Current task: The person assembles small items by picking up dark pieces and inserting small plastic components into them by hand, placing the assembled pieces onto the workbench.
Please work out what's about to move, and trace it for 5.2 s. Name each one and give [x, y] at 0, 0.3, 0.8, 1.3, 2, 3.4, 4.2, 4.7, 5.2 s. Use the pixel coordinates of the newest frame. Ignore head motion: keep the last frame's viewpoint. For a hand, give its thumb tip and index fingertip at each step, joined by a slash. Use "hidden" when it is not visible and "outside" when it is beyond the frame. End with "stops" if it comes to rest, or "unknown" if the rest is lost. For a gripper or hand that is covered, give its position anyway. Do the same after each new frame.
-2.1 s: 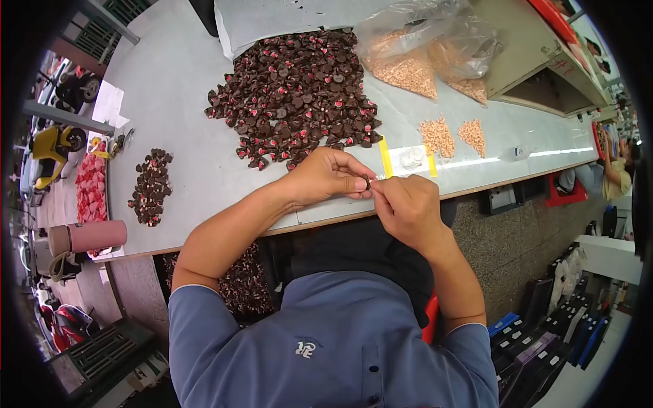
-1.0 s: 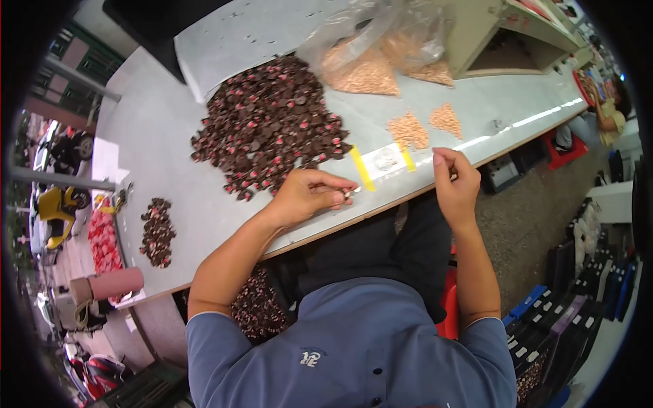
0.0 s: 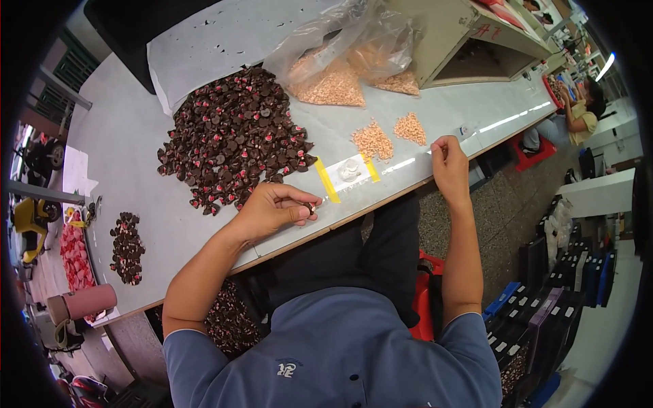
tiny peach plastic component: [432, 150] [426, 147] [380, 177] [324, 208] [325, 202] [364, 164] [319, 198] [318, 201] [310, 205]
right hand: [434, 145]/[436, 144] [428, 146]/[431, 144] [384, 175]/[384, 172] [325, 210]/[330, 206] [331, 204]/[332, 201] [369, 162]/[372, 161] [329, 196]/[329, 194] [328, 196]/[328, 187] [324, 192]/[329, 186]

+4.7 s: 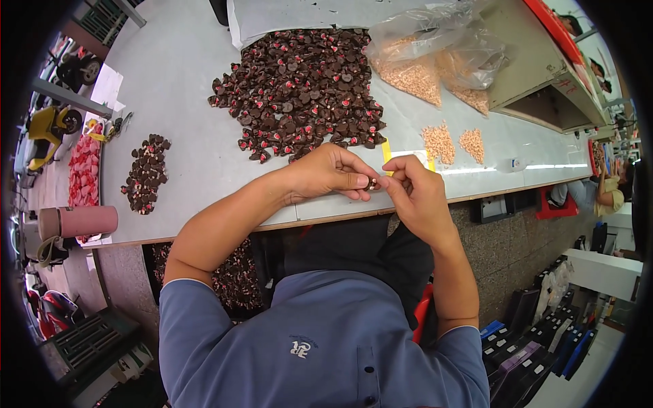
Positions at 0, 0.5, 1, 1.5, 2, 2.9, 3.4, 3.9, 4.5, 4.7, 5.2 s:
small dark brown plastic piece: [371, 184] [361, 185] [350, 170] hidden hidden hidden hidden hidden hidden hidden hidden
tiny peach plastic component: hidden hidden hidden hidden hidden hidden hidden [450, 173] [430, 180] [422, 182] [402, 189]
left hand: [370, 182]/[377, 180] [359, 184]/[364, 182] [348, 166]/[358, 161] [177, 150]/[169, 133] [231, 78]/[224, 65] [301, 163]/[262, 100] [312, 171]/[312, 161] [315, 185]/[321, 174] [375, 195]/[377, 183] [379, 192]/[381, 182] [387, 196]/[386, 192]
right hand: [386, 180]/[389, 170] [385, 175]/[392, 170] [439, 172]/[440, 171] [450, 171]/[450, 171] [448, 174]/[448, 175] unknown

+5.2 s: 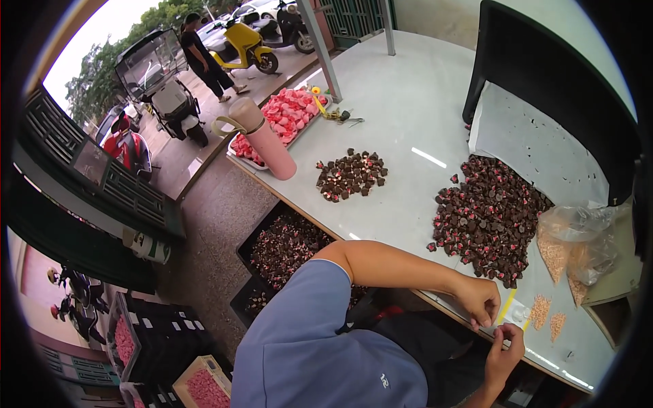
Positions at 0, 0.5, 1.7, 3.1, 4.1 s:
small dark brown plastic piece: [493, 326] [493, 322] [483, 328] [488, 317] [490, 313]
tiny peach plastic component: [498, 327] [499, 319] [487, 327] [525, 318] [496, 314]
left hand: [488, 325]/[488, 323] [491, 320]/[491, 318] [482, 326]/[479, 326] [487, 321]/[490, 319] [490, 312]/[494, 312]
right hand: [501, 331]/[505, 328] [497, 322]/[500, 318] [485, 331]/[490, 328] [527, 323]/[530, 321] [500, 320]/[503, 318]

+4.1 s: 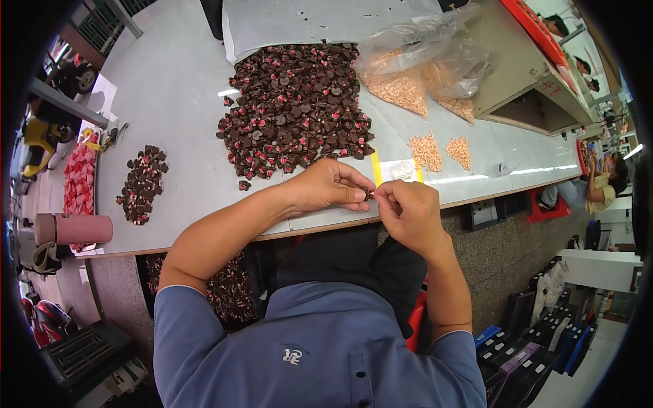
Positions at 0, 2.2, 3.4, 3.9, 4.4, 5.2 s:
tiny peach plastic component: hidden [460, 177] [369, 195] [369, 201] [408, 175] [389, 190]
left hand: [366, 194]/[373, 189] [358, 200]/[364, 193] [366, 197]/[363, 198] [365, 202]/[363, 201] [366, 200]/[368, 197] [365, 195]/[373, 191]
right hand: [383, 195]/[385, 192] [465, 180]/[468, 179] [375, 197]/[380, 194] [374, 202]/[377, 200] [414, 181]/[416, 177] [399, 189]/[400, 187]

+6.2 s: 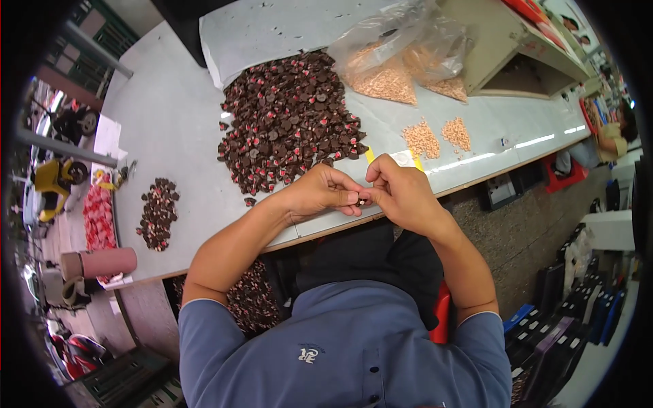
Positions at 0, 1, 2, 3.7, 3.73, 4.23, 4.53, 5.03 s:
left hand: [359, 197]/[366, 193] [205, 182]/[198, 168] [221, 201]/[195, 186] [212, 198]/[186, 186] [212, 199]/[187, 185] [210, 202]/[185, 188] [207, 204]/[182, 192] [200, 209]/[175, 200]
right hand: [370, 187]/[376, 176] [430, 150]/[438, 145] [429, 146]/[447, 135] [426, 141]/[451, 127] [425, 142]/[451, 128] [424, 148]/[449, 131] [428, 148]/[450, 132] [428, 151]/[445, 135]

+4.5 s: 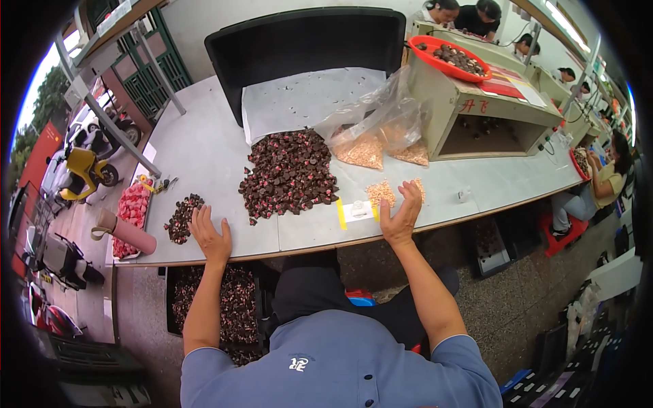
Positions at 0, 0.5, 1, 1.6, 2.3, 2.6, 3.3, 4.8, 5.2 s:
left hand: [222, 221]/[207, 206] [216, 221]/[201, 207] [337, 361]/[369, 354] [301, 362]/[334, 354] [221, 377]/[247, 372] [248, 370]/[260, 356] [247, 363]/[248, 355] [269, 362]/[283, 355] [261, 350]/[257, 351]

